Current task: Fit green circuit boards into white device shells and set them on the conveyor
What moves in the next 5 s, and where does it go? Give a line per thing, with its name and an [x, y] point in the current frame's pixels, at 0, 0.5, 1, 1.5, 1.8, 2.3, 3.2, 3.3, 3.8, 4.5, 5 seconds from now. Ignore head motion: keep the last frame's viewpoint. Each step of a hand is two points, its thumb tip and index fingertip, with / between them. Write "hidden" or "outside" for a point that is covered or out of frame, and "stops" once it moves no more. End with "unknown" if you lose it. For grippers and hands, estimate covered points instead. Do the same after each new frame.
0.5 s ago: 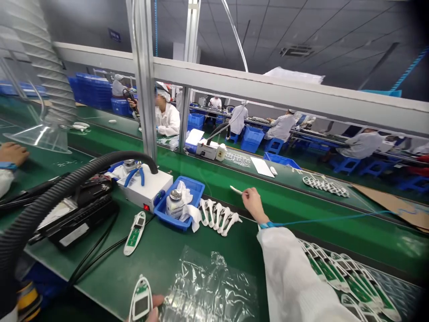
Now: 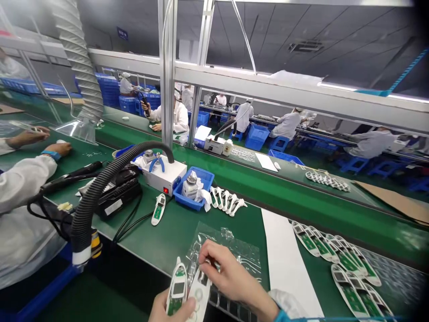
white device shell with green circuit board: hidden [150, 305] [161, 293] [177, 288] [177, 289] [177, 291] outside outside [57, 311] [80, 313] outside
white front cover with buttons: [198, 293] [171, 306] [182, 295] [197, 293] [197, 293] [196, 295] [98, 296] [78, 299] [79, 295] [122, 309] outside
small clear display lens: hidden hidden [199, 249] [200, 266] [201, 266] [200, 268] hidden hidden hidden hidden hidden
right hand: [203, 264]/[202, 268] [203, 242]/[203, 249] [202, 245]/[200, 253] [205, 262]/[208, 276] [205, 264]/[210, 277] [204, 266]/[210, 280] [101, 274]/[97, 290] [85, 269]/[76, 296] [88, 266]/[79, 297] [134, 283]/[112, 308] [145, 309]/outside

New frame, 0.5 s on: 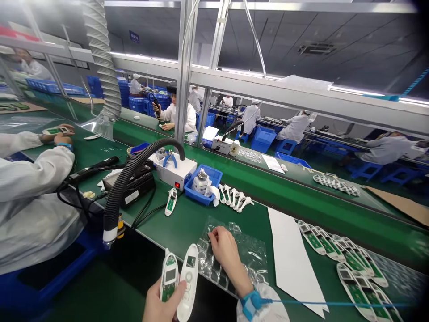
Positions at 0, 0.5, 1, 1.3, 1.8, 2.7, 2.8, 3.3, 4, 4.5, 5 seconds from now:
white device shell with green circuit board: [169, 279] [179, 270] [192, 268] [192, 269] [192, 270] [102, 289] [87, 291] [91, 279] [108, 283] [123, 304] [140, 294]
white front cover with buttons: [188, 282] [196, 274] [210, 272] [210, 273] [209, 275] [124, 269] [108, 270] [108, 267] [146, 280] [158, 300] [167, 294]
small clear display lens: hidden [210, 237] [213, 251] [213, 251] [212, 253] hidden hidden hidden hidden hidden hidden
left hand: [190, 277]/[185, 285] [198, 270]/[193, 276] [211, 269]/[205, 274] [210, 270]/[204, 277] [210, 271]/[205, 277] [96, 276]/[115, 279] [79, 277]/[98, 277] [82, 264]/[102, 269] [102, 266]/[120, 267] [115, 288]/[134, 277] [147, 278]/[150, 271]
right hand: [212, 233]/[212, 239] [213, 233]/[211, 241] [217, 247]/[220, 260] [217, 249]/[222, 261] [216, 251]/[222, 263] [127, 251]/[122, 265] [113, 246]/[104, 269] [115, 244]/[108, 269] [156, 259]/[137, 279] [167, 279]/[146, 293] [174, 287]/[160, 286]

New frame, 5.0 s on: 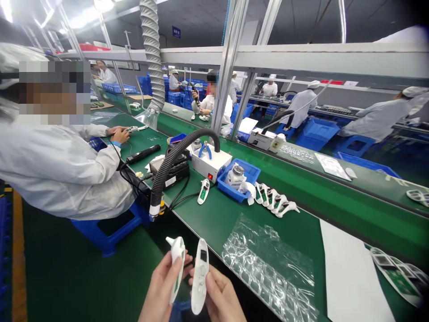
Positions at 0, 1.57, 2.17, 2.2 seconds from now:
white device shell with green circuit board: [177, 267] hidden [311, 298] [311, 297]
right hand: [207, 272]/[193, 266] outside outside outside

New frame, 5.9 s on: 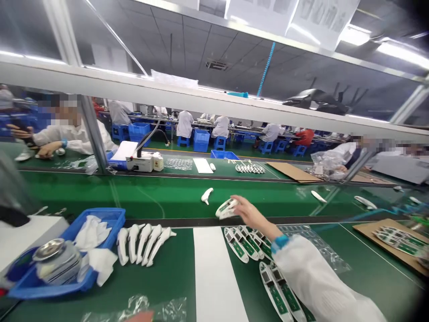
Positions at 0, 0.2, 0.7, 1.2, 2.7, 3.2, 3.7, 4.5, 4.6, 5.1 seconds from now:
white device shell with green circuit board: [226, 208] outside outside outside outside hidden outside hidden hidden outside
white front cover with buttons: [229, 215] outside outside hidden outside outside outside outside outside outside
right hand: [238, 211]/[233, 214] [206, 300]/outside outside unknown

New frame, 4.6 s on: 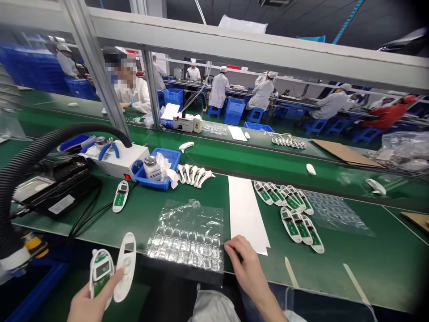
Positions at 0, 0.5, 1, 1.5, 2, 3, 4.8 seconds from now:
white device shell with green circuit board: [101, 276] [183, 257] [179, 261] [179, 264] [157, 277] [10, 313] [105, 286]
white front cover with buttons: [125, 267] [196, 262] [195, 263] [195, 267] [175, 275] [34, 294] [115, 284]
small clear display lens: [225, 245] [218, 237] [215, 245] [199, 247] [179, 253] hidden hidden
left hand: [130, 270]/[122, 271] [194, 259]/[195, 258] [192, 261]/[191, 265] [194, 263]/[192, 269] [172, 272]/[173, 275] outside/[34, 296] [114, 278]/[119, 266]
right hand: [228, 248]/[225, 255] [220, 239]/[219, 244] [219, 242]/[218, 251] [204, 244]/[205, 253] [176, 258]/[182, 255] [35, 268]/[35, 291] [102, 307]/[100, 287]

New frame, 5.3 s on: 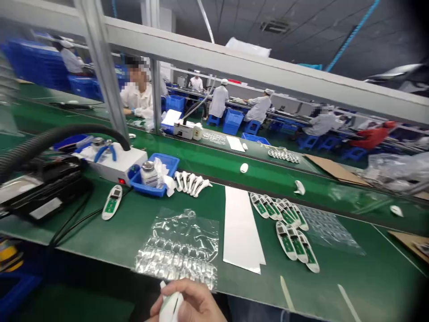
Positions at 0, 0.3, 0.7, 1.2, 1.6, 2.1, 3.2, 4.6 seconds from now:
white device shell with green circuit board: [170, 309] [212, 292] [227, 250] [229, 246] [212, 250] [209, 253] [206, 251] [229, 154]
white front cover with buttons: hidden hidden hidden [233, 253] [212, 253] [209, 255] [205, 258] hidden
right hand: [177, 306]/[163, 291] [214, 279]/[205, 270] [233, 218]/[231, 219] [244, 210]/[245, 215] [218, 237]/[220, 246] [214, 233]/[216, 241] [207, 240]/[208, 230] [241, 172]/[240, 174]

